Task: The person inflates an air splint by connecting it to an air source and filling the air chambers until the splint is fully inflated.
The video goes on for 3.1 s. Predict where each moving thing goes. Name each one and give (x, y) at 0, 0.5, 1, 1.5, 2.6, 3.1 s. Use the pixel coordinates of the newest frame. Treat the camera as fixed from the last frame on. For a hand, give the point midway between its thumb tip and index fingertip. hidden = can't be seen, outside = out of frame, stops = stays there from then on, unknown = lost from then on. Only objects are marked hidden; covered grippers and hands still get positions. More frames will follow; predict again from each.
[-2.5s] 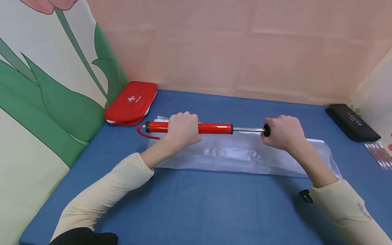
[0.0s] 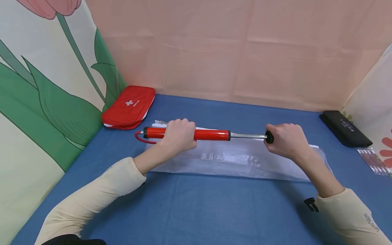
red hand air pump: (203, 135) (212, 135) (217, 126) (216, 126) (218, 126) hidden
left hand: (190, 138) (201, 138) (202, 131) stops
right hand: (267, 139) (257, 138) (264, 128) (257, 128) (265, 127) unknown

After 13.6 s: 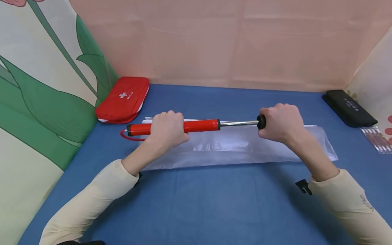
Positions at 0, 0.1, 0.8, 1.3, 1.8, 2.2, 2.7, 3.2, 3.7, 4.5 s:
red hand air pump: (191, 127) (196, 127) (196, 126) (214, 128) (201, 126) (210, 127) (205, 127) (216, 130) (202, 128) (213, 132)
left hand: (180, 132) (186, 132) (187, 133) (203, 133) (190, 131) (201, 132) (194, 132) (204, 135) (191, 133) (198, 138)

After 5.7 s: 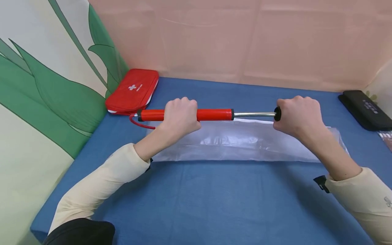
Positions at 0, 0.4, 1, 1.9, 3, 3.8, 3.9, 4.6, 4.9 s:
red hand air pump: hidden (217, 120) (206, 120) (204, 120) (210, 123) (206, 121) (210, 124) (221, 129) (221, 128)

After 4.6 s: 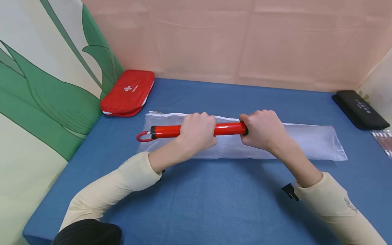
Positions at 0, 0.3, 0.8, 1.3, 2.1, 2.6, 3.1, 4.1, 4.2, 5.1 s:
red hand air pump: (216, 129) (217, 128) (198, 127) (209, 132) (212, 130) (207, 128) (215, 135) (213, 132) (213, 132) (216, 137)
left hand: (206, 134) (208, 133) (187, 133) (199, 136) (198, 134) (197, 132) (207, 139) (203, 137) (205, 137) (205, 142)
right hand: (245, 130) (243, 130) (271, 130) (260, 134) (255, 130) (261, 134) (245, 138) (244, 134) (243, 135) (251, 139)

